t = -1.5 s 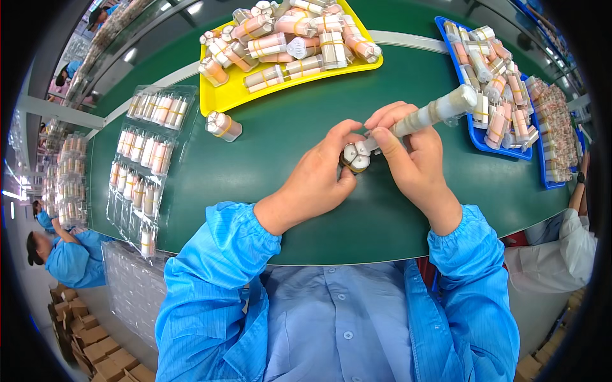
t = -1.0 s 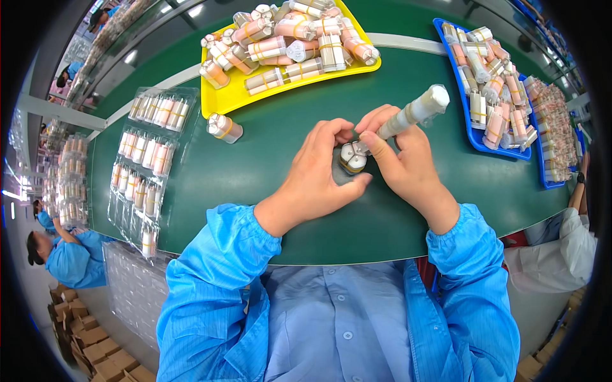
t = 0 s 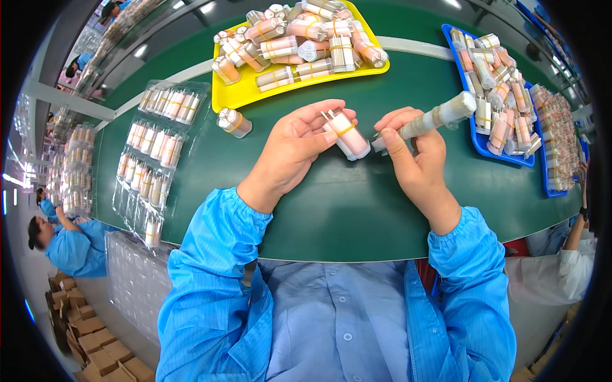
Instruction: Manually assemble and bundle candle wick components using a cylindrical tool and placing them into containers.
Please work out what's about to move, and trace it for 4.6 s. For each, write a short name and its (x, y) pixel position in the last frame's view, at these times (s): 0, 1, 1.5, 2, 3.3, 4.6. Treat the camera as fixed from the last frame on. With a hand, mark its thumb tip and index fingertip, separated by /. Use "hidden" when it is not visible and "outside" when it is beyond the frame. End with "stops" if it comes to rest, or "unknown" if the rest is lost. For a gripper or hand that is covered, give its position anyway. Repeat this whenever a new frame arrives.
tape-wrapped cylindrical tool: (427, 121) (407, 126) (400, 137) (398, 134) (390, 133) (428, 140)
pink and white banded bundle: (347, 135) (235, 114) (108, 179) (123, 190) hidden hidden
pink and grey banded bundle: (234, 122) (238, 127) (162, 174) (132, 196) hidden hidden
peach and grey banded bundle: (226, 70) (226, 70) (226, 70) (226, 70) (219, 71) (350, 164)
left hand: (337, 133)/(343, 103) (242, 119)/(227, 102) (113, 177)/(108, 171) (109, 178)/(112, 176) (232, 71)/(213, 59) (355, 178)/(351, 133)
right hand: (385, 130)/(386, 130) (377, 135)/(382, 138) (372, 144)/(376, 145) (372, 144)/(376, 144) (364, 144)/(371, 141) (374, 145)/(380, 143)

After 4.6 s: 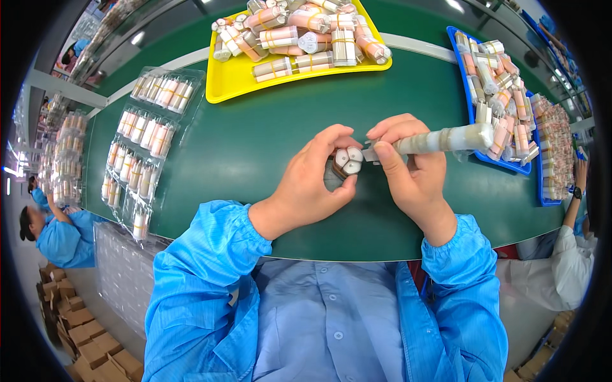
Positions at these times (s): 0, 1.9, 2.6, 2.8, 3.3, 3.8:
tape-wrapped cylindrical tool: (430, 142) (434, 151) (419, 150) (417, 150) (435, 137) (418, 137)
peach and grey banded bundle: (347, 161) (209, 127) (198, 133) stops
grey and pale pink banded bundle: (273, 70) (273, 70) (273, 70) (270, 65) (355, 154) (356, 155)
left hand: (352, 177)/(351, 130) (231, 127)/(215, 110) (264, 77)/(263, 63) (273, 69)/(259, 52) (362, 168)/(361, 137) (364, 166)/(360, 138)
right hand: (374, 144)/(381, 143) (385, 139)/(391, 135) (372, 144)/(380, 138) (373, 141)/(381, 136) (382, 138)/(391, 132) (370, 141)/(379, 139)

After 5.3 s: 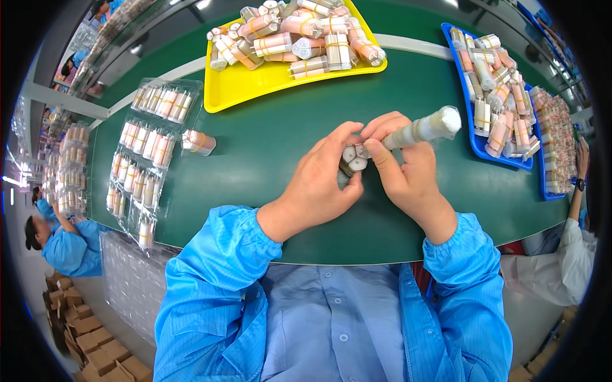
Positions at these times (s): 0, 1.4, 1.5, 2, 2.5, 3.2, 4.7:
tape-wrapped cylindrical tool: (413, 134) (412, 126) (409, 124) (403, 134) (398, 141) (386, 139) (381, 147)
peach and grey banded bundle: (199, 142) (205, 137) (202, 141) (119, 203) hidden hidden hidden
grey and pale pink banded bundle: (353, 159) (200, 148) (195, 151) hidden hidden hidden hidden
clear plastic blister tray: (131, 282) (131, 282) (131, 282) (131, 282) (131, 282) (140, 286) (140, 169)
left hand: (357, 175)/(358, 124) (212, 139)/(199, 123) (204, 141)/(191, 124) (125, 203)/(119, 197) (136, 195)/(127, 194) (176, 291)/(172, 293) (113, 236)/(116, 226)
right hand: (368, 143)/(373, 139) (380, 130)/(381, 129) (378, 129)/(379, 129) (371, 137)/(372, 137) (365, 143)/(368, 143) (359, 145)/(360, 145) (351, 153)/(357, 147)

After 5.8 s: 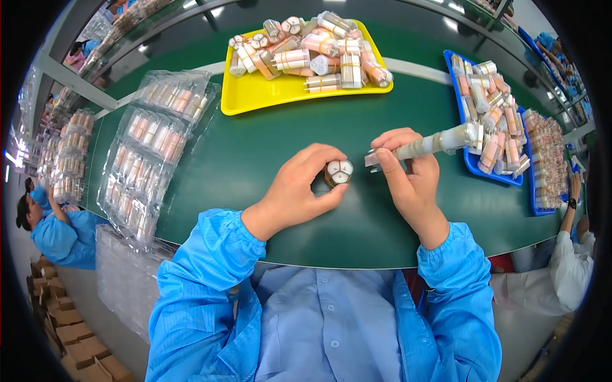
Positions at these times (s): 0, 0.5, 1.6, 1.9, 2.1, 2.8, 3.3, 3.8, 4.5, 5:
tape-wrapped cylindrical tool: (424, 146) (405, 166) (393, 186) (418, 161) (406, 165) (423, 146) (403, 157) (410, 158) (416, 159) (410, 158)
peach and white banded bundle: (338, 173) (348, 185) (344, 185) (346, 183) (348, 184) (248, 97) (182, 97) stops
olive and pink banded bundle: (265, 65) (265, 65) (265, 65) (265, 65) (265, 65) (265, 65) (265, 65) (253, 59) (347, 179) (348, 178)
left hand: (338, 187)/(344, 157) (350, 196)/(354, 166) (347, 191)/(345, 146) (346, 199)/(352, 150) (348, 200)/(354, 151) (254, 108)/(238, 86) (236, 64)/(236, 46) (268, 62)/(250, 44) (354, 193)/(351, 163) (352, 186)/(351, 161)
right hand: (377, 152)/(385, 147) (357, 171)/(367, 167) (354, 177)/(362, 172) (366, 164)/(372, 161) (360, 170)/(366, 167) (386, 146)/(387, 142) (367, 158)/(372, 154) (373, 156)/(376, 153) (365, 166)/(373, 161) (361, 168)/(372, 161)

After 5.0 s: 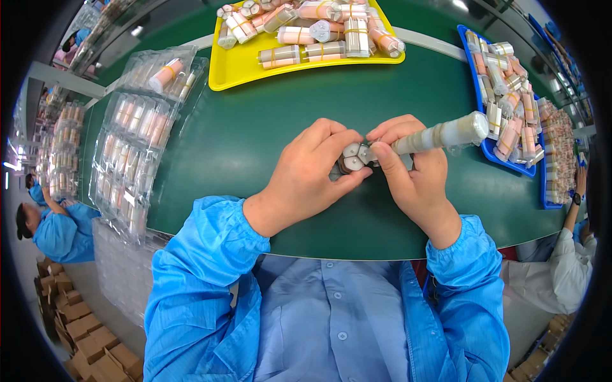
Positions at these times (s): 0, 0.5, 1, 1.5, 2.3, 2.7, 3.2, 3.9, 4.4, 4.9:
tape-wrapped cylindrical tool: (427, 139) (449, 127) (427, 134) (443, 127) (450, 126) (448, 134) (433, 140) (464, 114) (402, 160) (392, 175)
olive and pink banded bundle: (355, 158) (356, 154) (354, 155) (356, 155) (357, 155) (363, 166) (357, 160) (352, 146) (341, 131) (147, 37)
left hand: (359, 168)/(359, 139) (360, 175)/(359, 120) (360, 169)/(356, 117) (355, 176)/(359, 119) (363, 174)/(357, 137) (360, 177)/(366, 132) (362, 178)/(359, 142) (348, 146)/(345, 114) (323, 121)/(337, 91) (158, 37)/(147, 32)
right hand: (370, 148)/(383, 141) (396, 131)/(402, 128) (371, 144)/(379, 138) (386, 136)/(391, 131) (395, 132)/(400, 125) (386, 135)/(395, 131) (376, 148)/(385, 145) (423, 112)/(424, 110) (360, 159)/(375, 151) (359, 165)/(371, 155)

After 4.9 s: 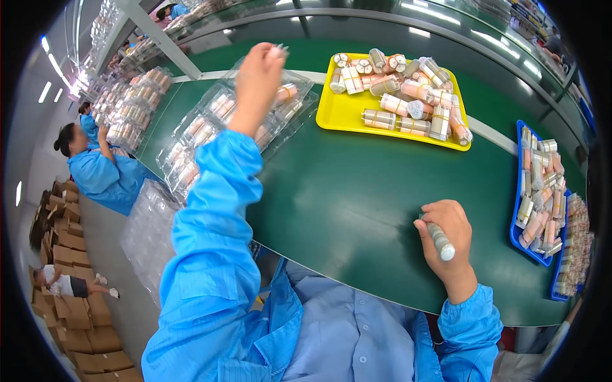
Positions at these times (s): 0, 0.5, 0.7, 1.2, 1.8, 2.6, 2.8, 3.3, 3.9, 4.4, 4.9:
tape-wrapped cylindrical tool: (438, 238) (435, 238) (433, 238) (424, 245) (418, 245) (480, 211) (491, 214) (468, 215) (475, 215) (490, 210) (475, 211)
olive and pink banded bundle: (276, 53) (278, 82) stops
olive and white banded bundle: hidden hidden hidden hidden hidden (412, 159) (419, 213) stops
left hand: (284, 57)/(273, 47) (288, 86)/(273, 78) (290, 88)/(279, 77) (281, 95)/(274, 84) (330, 86)/(315, 66) (408, 171)/(413, 141) (414, 224)/(424, 198) (419, 226)/(425, 199) (414, 229)/(433, 191) stops
right hand: (416, 224)/(428, 219) (415, 224)/(428, 220) (414, 225)/(427, 221) (410, 227)/(423, 224) (410, 227)/(421, 224) (444, 205)/(454, 203) (449, 206)/(458, 202) (431, 212)/(440, 209) (439, 210)/(445, 208) (449, 206)/(453, 205) (437, 208)/(442, 205)

